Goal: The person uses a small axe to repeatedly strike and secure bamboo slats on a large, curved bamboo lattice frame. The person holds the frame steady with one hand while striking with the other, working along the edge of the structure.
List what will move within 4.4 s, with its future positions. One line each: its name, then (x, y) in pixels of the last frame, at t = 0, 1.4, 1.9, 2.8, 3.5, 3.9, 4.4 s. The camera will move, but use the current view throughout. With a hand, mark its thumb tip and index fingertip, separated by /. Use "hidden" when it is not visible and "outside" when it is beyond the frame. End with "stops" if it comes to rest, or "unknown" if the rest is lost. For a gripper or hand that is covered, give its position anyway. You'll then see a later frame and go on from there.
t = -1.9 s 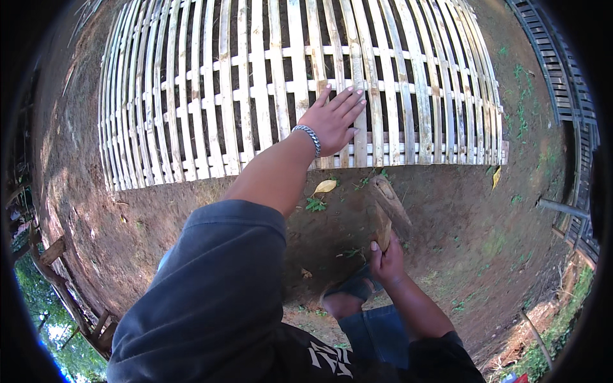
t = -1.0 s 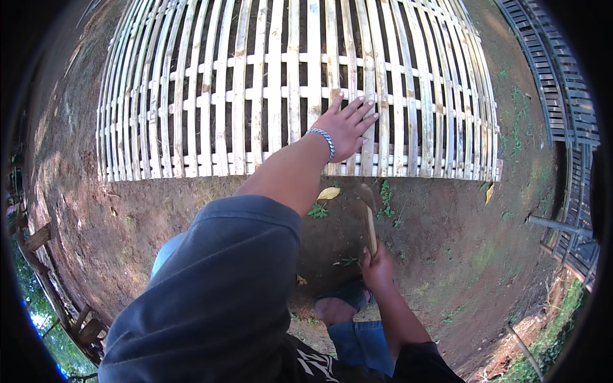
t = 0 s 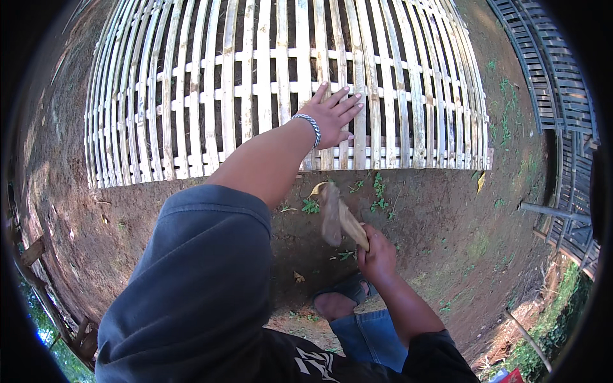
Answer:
small axe with wooden handle: (345, 221) (369, 187) (348, 206) (361, 186) (377, 191) (386, 213) (394, 244)
right hand: (359, 243)/(360, 225) (361, 226)/(365, 221) (360, 229)/(364, 215) (364, 221)/(369, 213) (366, 219)/(370, 211) (379, 244)/(386, 233) (359, 181)/(350, 178)

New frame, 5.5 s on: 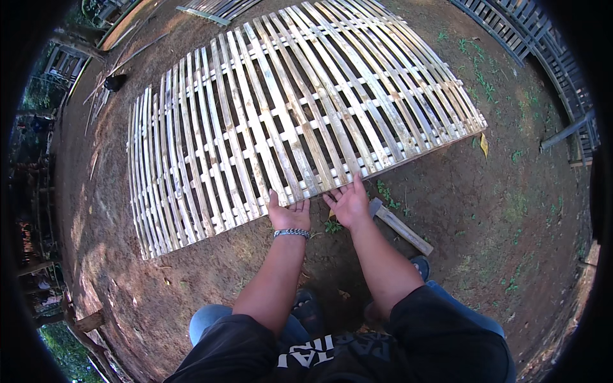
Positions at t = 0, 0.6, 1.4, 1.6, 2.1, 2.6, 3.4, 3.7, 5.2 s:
small axe with wooden handle: (396, 224) (382, 216) (376, 219) (376, 219) (384, 217) (420, 221) (463, 227) (446, 220) (454, 229)
large woven bamboo lattice panel: (274, 112) (270, 114) (285, 139) (285, 138) (286, 117) (298, 105) (276, 95) (264, 101) (278, 125)
left hand: (270, 189)/(283, 196) (271, 190)/(286, 203) (258, 196)/(274, 190) (257, 195)/(274, 191) (258, 187)/(277, 194) (269, 191)/(282, 202) (285, 189)/(288, 199) (281, 192)/(284, 201) (331, 202)/(335, 158)
right hand: (358, 173)/(339, 171) (399, 242)/(402, 221) (395, 241)/(398, 224) (392, 238)/(394, 222) (402, 241)/(402, 223) (432, 246)/(431, 228) (449, 247)/(461, 233) (435, 230)/(442, 208) (457, 261)/(463, 250)

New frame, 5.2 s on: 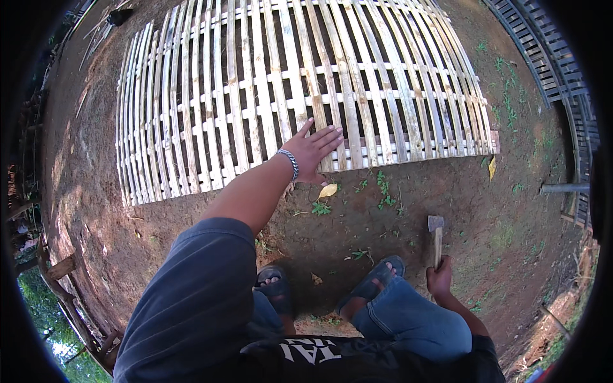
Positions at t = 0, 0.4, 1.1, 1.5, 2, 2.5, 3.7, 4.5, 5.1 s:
small axe with wooden handle: (438, 241) (367, 193) (372, 193) (368, 192) (340, 201) (336, 184) (322, 208) (353, 177) (364, 204)
right hand: (431, 268)/(439, 260) (383, 229)/(387, 210) (364, 216)/(376, 201) (367, 216)/(377, 203) (365, 227)/(366, 204) (374, 220)/(367, 196) (362, 211)/(359, 204) (379, 211)/(378, 205) (379, 240)/(381, 229)

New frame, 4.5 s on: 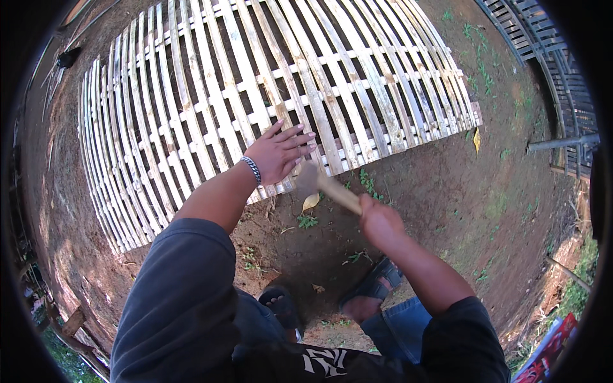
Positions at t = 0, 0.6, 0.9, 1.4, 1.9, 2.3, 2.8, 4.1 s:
small axe with wooden handle: (332, 190) (349, 212) (366, 225) (387, 238) (387, 238) (387, 238) (387, 238) (360, 230)
large woven bamboo lattice panel: (249, 93) (249, 93) (249, 93) (250, 81) (246, 79) (246, 76) (238, 83) (230, 91)
left hand: (294, 160)/(313, 145) (293, 160)/(310, 147) (291, 159)/(309, 144) (244, 192)/(252, 195) (230, 183)/(247, 188) (229, 184)/(248, 185) (234, 183)/(250, 188) (191, 212)/(206, 206)
right hand: (366, 213)/(364, 206) (371, 239)/(372, 228) (384, 246)/(389, 226) (333, 171)/(314, 175) (339, 158)/(310, 150) (334, 157)/(312, 151) (339, 176)/(325, 177) (380, 237)/(381, 216)

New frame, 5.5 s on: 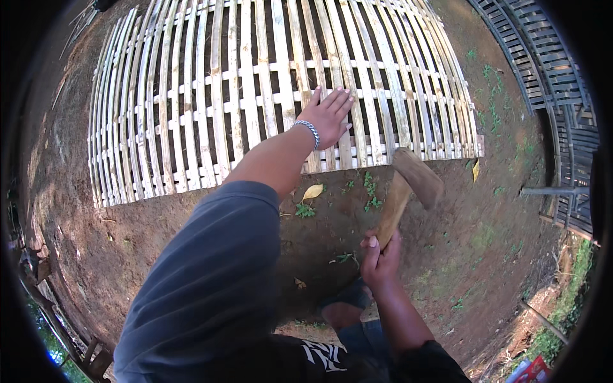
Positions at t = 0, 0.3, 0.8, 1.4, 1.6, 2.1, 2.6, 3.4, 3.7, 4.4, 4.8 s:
small axe with wooden handle: (399, 196) (362, 199) (358, 200) (351, 192) (349, 195) (368, 184) (366, 188) (361, 176) (382, 174) (363, 191) (424, 207)
right hand: (371, 237)/(377, 220) (358, 236)/(367, 223) (357, 239)/(364, 226) (368, 239)/(367, 218) (369, 238)/(368, 214) (371, 229)/(375, 215) (366, 227)/(372, 217) (366, 219)/(372, 206) (363, 212)/(371, 202) (360, 230)/(367, 223) (382, 228)/(392, 219)

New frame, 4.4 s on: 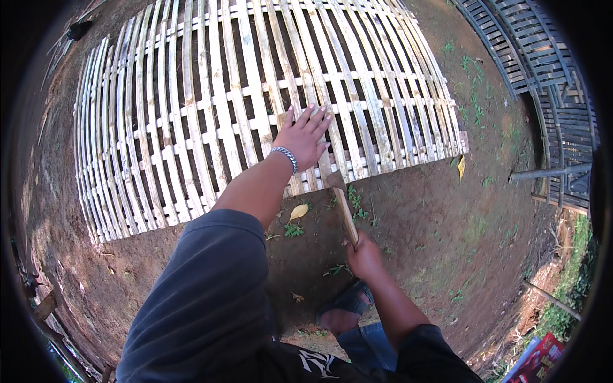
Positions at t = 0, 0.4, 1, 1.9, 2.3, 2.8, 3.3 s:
small axe with wooden handle: (344, 210) (404, 222) (356, 231) (365, 199) (341, 200) (316, 223) (357, 194)
left hand: (325, 141)/(328, 115) (324, 147)/(335, 130) unknown
right hand: (347, 241)/(353, 233) (368, 239)/(377, 228) (362, 237)/(368, 221) (366, 234)/(371, 224) (356, 240)/(360, 225) (352, 233)/(353, 221) (362, 228)/(366, 221)

